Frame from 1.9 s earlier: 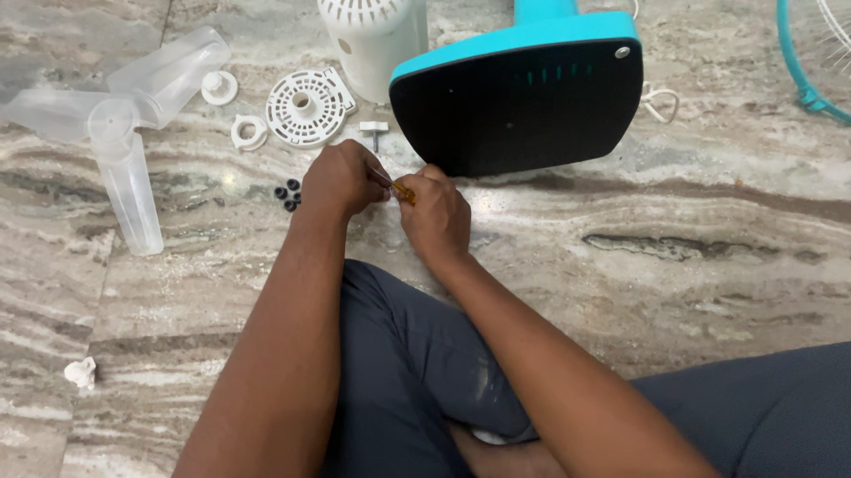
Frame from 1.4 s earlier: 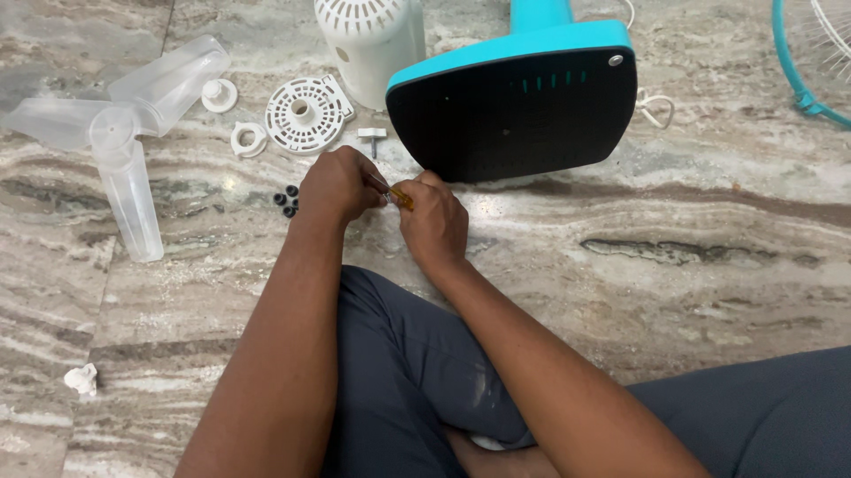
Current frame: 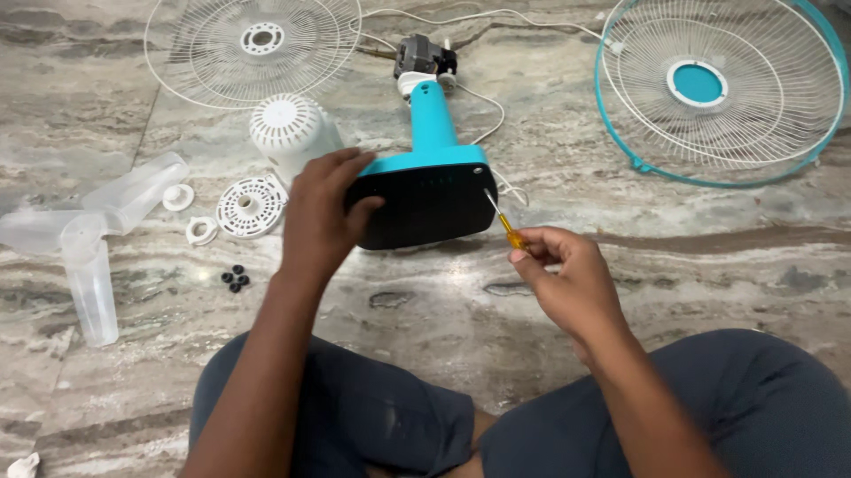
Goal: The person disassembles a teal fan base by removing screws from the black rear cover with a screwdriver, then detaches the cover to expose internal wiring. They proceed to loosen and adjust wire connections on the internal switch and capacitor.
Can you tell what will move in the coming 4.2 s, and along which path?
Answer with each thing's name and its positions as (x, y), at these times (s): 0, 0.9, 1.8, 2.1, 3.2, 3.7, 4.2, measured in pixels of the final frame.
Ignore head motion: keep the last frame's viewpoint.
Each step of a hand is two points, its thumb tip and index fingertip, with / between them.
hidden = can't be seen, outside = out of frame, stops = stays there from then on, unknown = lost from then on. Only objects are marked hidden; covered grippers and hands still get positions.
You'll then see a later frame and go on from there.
small silver screw: (477, 170) (477, 170) (499, 183) stops
left hand: (377, 203)/(369, 156) (486, 181)/(492, 157) (484, 184)/(490, 162) stops
right hand: (512, 258)/(512, 240) (493, 246)/(499, 234) (496, 242)/(490, 236) (495, 240)/(485, 239) (493, 246)/(501, 244) (499, 256)/(499, 237) (498, 255)/(502, 242)

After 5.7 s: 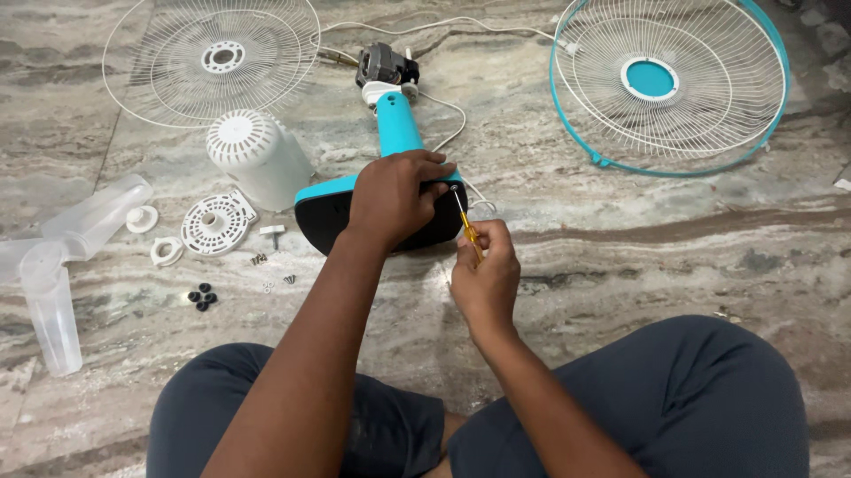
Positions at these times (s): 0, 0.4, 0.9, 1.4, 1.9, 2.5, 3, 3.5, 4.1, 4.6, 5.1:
yellow-handled screwdriver: (469, 230) (461, 222) (465, 226) (451, 229) (459, 209) (460, 230) (461, 216) (462, 229) stops
right hand: (463, 239)/(475, 230) (466, 233)/(451, 230) (457, 234)/(458, 230) (439, 238)/(438, 238) (454, 213)/(462, 230) (451, 241)/(460, 222) (463, 229)/(452, 230) (450, 238)/(458, 216) (453, 249)/(455, 218) (445, 239)/(454, 221) (452, 238)/(458, 223)

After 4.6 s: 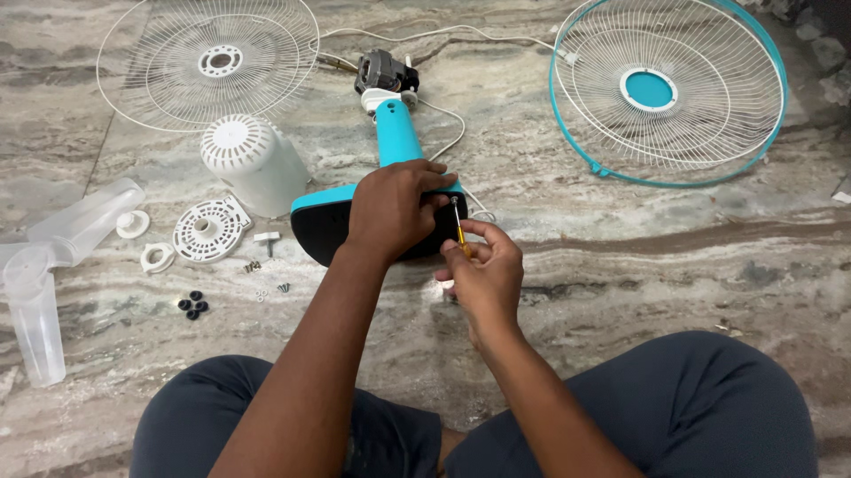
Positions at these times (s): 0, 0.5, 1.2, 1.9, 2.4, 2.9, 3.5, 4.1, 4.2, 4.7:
yellow-handled screwdriver: (461, 238) (464, 237) (501, 221) (502, 216) (501, 214) (468, 258) (425, 314) (421, 320) (419, 326) (419, 332)
teal fan base with motor: (399, 150) (399, 150) (396, 150) (395, 153) (396, 153) (382, 147) (361, 142) stops
small silver screw: (453, 200) (455, 200) (454, 204) (453, 203) (454, 207) (438, 218) (370, 276) (367, 287) (361, 291) (361, 298)
small metal washer: hidden hidden (454, 204) hidden hidden hidden (366, 276) (305, 271) (248, 272) (241, 295)
left hand: (440, 198)/(452, 181) (441, 199)/(452, 179) (440, 199)/(452, 182) (438, 199)/(453, 183) (439, 200)/(454, 187) (423, 217)/(435, 184) (363, 287)/(374, 266) (292, 276)/(297, 265) (243, 279)/(243, 271) (234, 300)/(234, 298)
right hand: (447, 248)/(455, 230) (454, 247)/(459, 232) (453, 208)/(459, 209) (454, 205)/(456, 209) (457, 207)/(459, 210) (439, 218)/(438, 224) (372, 277)/(373, 283) (364, 284)/(370, 287) (361, 291)/(366, 292) (362, 299)/(365, 301)

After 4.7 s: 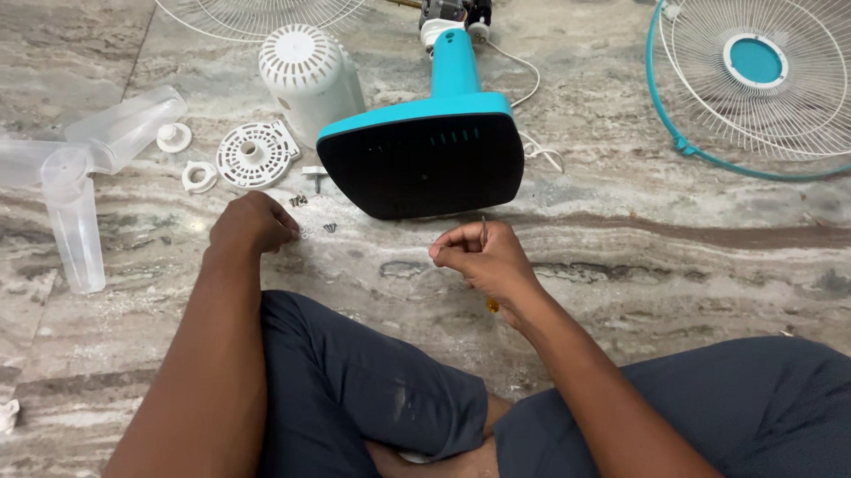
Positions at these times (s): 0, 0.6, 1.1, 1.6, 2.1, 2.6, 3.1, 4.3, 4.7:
yellow-handled screwdriver: (491, 295) (491, 299) (404, 237) (354, 206) (357, 206) (354, 213) (353, 215) (522, 299) (613, 236)
black base cover: (423, 166) (423, 166) (423, 166) (423, 166) (423, 166) (423, 166) (423, 166) (439, 201) (450, 211)
teal fan base with motor: (456, 88) (456, 88) (456, 88) (456, 88) (456, 88) (456, 88) (456, 88) (460, 120) (470, 129)
small silver screw: (433, 252) (434, 258) (383, 237) (339, 219) (343, 220) (341, 220) (340, 220) hidden hidden
left hand: (290, 237)/(290, 235) (292, 230)/(288, 229) (325, 223)/(328, 214) (329, 226)/(333, 213) (329, 225)/(334, 213) (331, 226)/(334, 213) (330, 226)/(333, 214) (357, 217)/(353, 172) (367, 219)/(347, 184)
right hand: (435, 254)/(437, 256) (433, 259)/(436, 255) (375, 252)/(376, 244) (344, 218)/(345, 213) (346, 218)/(349, 212) (343, 222)/(345, 215) (343, 223)/(346, 215) (506, 267)/(501, 264) (562, 237)/(567, 226)

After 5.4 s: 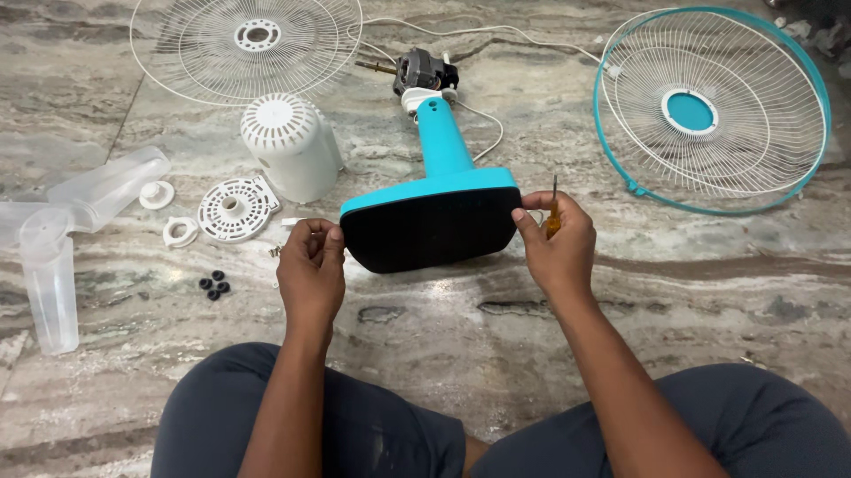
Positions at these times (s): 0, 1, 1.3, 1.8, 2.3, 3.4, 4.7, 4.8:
yellow-handled screwdriver: (553, 218) (551, 218) (553, 224) (552, 224) (553, 204) (594, 255) (523, 266) (521, 267)
black base cover: (431, 230) (433, 230) (433, 229) (434, 232) (435, 239) (447, 301) (102, 355) (94, 364)
left hand: (338, 229)/(338, 232) (348, 233)/(336, 231) (345, 242)/(340, 243) (346, 243)/(342, 247) (332, 229)/(345, 255) (341, 285)/(341, 265) (45, 439)/(6, 438) (43, 444)/outside
right hand: (516, 213)/(527, 206) (514, 214)/(527, 206) (520, 222)/(528, 218) (519, 224)/(526, 222) (536, 200)/(523, 234) (544, 264)/(547, 245) (487, 259)/(488, 257) (487, 259)/(488, 257)

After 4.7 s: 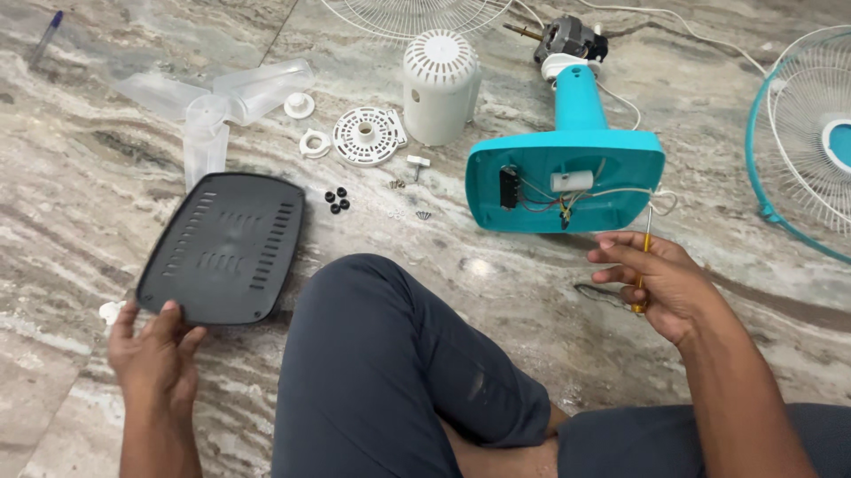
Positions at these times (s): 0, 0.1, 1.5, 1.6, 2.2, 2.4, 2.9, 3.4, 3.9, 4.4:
yellow-handled screwdriver: (644, 259) (641, 259) (631, 261) (633, 262) (631, 270) (631, 273) (640, 259) (636, 254) (627, 250) (622, 243)
black base cover: (226, 248) (220, 255) (272, 219) (277, 220) (269, 223) (269, 223) (272, 221) (265, 218) (249, 217) (247, 200)
white plastic ring nut: (314, 143) (314, 143) (314, 143) (314, 143) (314, 143) (314, 143) (314, 143) (314, 143) (314, 143) (319, 122)
left hand: (173, 308)/(141, 299) (172, 311)/(130, 305) (255, 236)/(226, 197) (257, 240)/(228, 205) (273, 259)/(228, 203) (274, 258)/(225, 202) (277, 241)/(233, 195) (311, 252)/(286, 193) (333, 192)/(325, 152) (329, 152)/(325, 124)
right hand: (607, 243)/(604, 242) (605, 243)/(603, 242) (597, 251)/(592, 249) (595, 254)/(589, 253) (596, 258)/(590, 258) (597, 263)/(591, 261) (600, 261)/(597, 256) (599, 257)/(597, 250) (587, 252)/(589, 246) (584, 243)/(584, 238)

